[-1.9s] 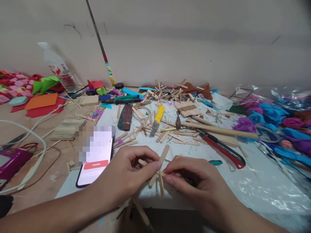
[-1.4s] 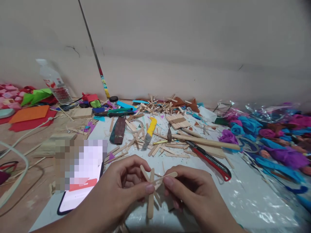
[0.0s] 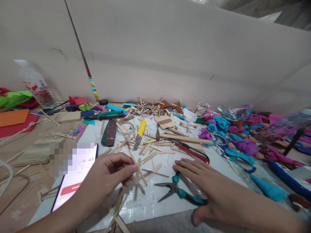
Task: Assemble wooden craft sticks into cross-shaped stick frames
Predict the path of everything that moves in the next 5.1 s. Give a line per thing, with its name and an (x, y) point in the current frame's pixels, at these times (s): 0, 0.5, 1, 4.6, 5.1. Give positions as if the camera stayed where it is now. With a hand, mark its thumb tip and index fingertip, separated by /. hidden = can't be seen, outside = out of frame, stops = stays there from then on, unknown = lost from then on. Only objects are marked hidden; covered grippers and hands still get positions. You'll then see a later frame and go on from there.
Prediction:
cross-shaped craft stick frame: (138, 170) (138, 167) (137, 163) (140, 166) (141, 165)
green-handled pliers: (175, 188) (187, 168) (152, 169) hidden hidden
left hand: (141, 166)/(136, 175) (138, 162)/(134, 171) (136, 157)/(134, 166) (143, 168)/(140, 172) (141, 165)/(140, 171)
right hand: (193, 207)/(177, 164) (197, 176)/(185, 174) (155, 179)/(148, 176) unknown

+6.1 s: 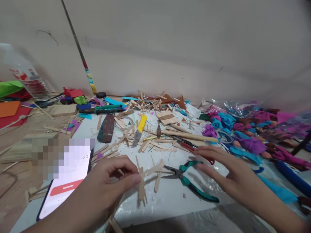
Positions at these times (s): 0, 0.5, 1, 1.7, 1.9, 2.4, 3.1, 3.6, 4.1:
cross-shaped craft stick frame: (143, 178) (145, 190) (147, 194) (148, 195) (148, 194) (151, 196) (179, 221) (167, 185) (155, 182)
wooden-handled carving knife: (180, 129) (180, 129) (180, 129) (180, 129) (174, 129) (197, 129) (213, 219) (206, 198) (190, 200)
left hand: (142, 172)/(138, 184) (147, 188)/(142, 196) (141, 194)/(145, 200) (142, 193)/(145, 201) (142, 194)/(146, 201) (145, 195)/(147, 202) (176, 217)/(185, 229) (165, 200)/(165, 211) (150, 191)/(144, 210)
right hand: (198, 164)/(192, 156) (153, 185)/(149, 191) (150, 185)/(154, 195) (181, 130)/(181, 126) (175, 131)/(175, 127) (199, 128)/(201, 130) (192, 221)/outside (180, 193)/(174, 209) (164, 188)/(170, 217)

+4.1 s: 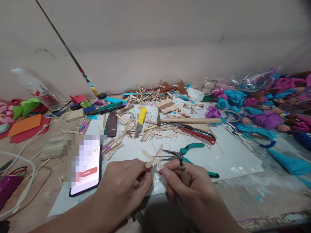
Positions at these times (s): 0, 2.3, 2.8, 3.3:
cross-shaped craft stick frame: (153, 162) (182, 202) (180, 203) (187, 201)
wooden-handled carving knife: (184, 174) hidden (167, 156) (151, 161)
left hand: (148, 169)/(144, 184) (173, 229)/outside (171, 215)/(175, 221) (172, 209)/(174, 210)

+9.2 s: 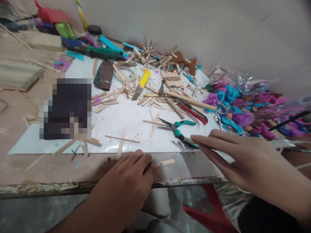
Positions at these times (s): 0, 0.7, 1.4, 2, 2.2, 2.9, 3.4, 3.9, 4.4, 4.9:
cross-shaped craft stick frame: (160, 164) (152, 166) (155, 108) (156, 115) (155, 115) (154, 112) (148, 109) (150, 109) (153, 110) (154, 112)
left hand: (143, 176)/(154, 174) (136, 168)/(144, 163) (143, 104)/(145, 114) (144, 120)/(155, 123) (144, 123)/(152, 125) (142, 118)/(153, 119) (133, 112)/(147, 113) (122, 121)/(145, 116) (129, 130)/(152, 118) unknown

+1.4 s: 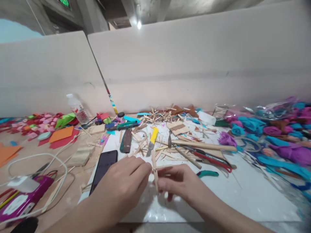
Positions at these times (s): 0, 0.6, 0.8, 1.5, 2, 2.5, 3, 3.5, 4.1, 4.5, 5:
cross-shaped craft stick frame: (155, 170) (158, 176) (157, 176) (156, 173) (150, 172) (153, 171) (154, 173) (155, 174) (156, 176) (154, 178) (148, 169)
single wooden craft stick: hidden hidden hidden hidden (158, 159) (157, 161) (160, 161) (160, 162) (159, 179) (161, 164) (173, 160)
left hand: (144, 171)/(149, 177) (149, 183)/(158, 184) (150, 185)/(157, 187) (147, 181)/(154, 181) (140, 176)/(150, 177) (134, 186)/(150, 178) (138, 194)/(153, 181) unknown
right hand: (155, 181)/(152, 180) (156, 183)/(162, 205) (155, 182)/(165, 207) (153, 182)/(162, 204) (165, 165)/(161, 163) (165, 168)/(161, 169) (169, 173)/(163, 170) (172, 178)/(164, 169) (160, 186)/(153, 181) (171, 170)/(166, 171) (184, 160)/(181, 158)

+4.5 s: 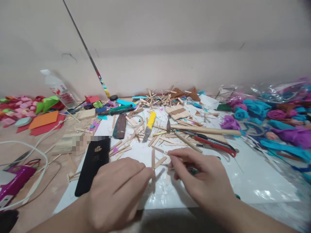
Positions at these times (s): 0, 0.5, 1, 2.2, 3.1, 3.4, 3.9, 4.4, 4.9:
cross-shaped craft stick frame: (154, 168) (146, 157) (146, 161) (152, 171) (156, 172) (155, 171) (155, 166) (157, 168) (155, 172)
single wooden craft stick: (161, 151) (177, 147) (162, 162) (159, 166) (166, 168) (165, 172) (162, 174) (159, 174) (155, 177)
left hand: (141, 175)/(153, 173) (143, 154)/(146, 158) (144, 155)/(147, 154) (154, 165)/(155, 169) (150, 167)/(155, 175) (148, 171)/(157, 177) (145, 170)/(155, 170) (148, 173)/(153, 169) (144, 182)/(154, 187)
right hand: (173, 157)/(167, 158) (192, 147)/(188, 144) (185, 163)/(180, 158) (176, 172)/(158, 176) (162, 170)/(157, 173) (165, 173)/(155, 175) (160, 174)/(153, 177) (163, 167)/(159, 173) (163, 172)/(165, 191)

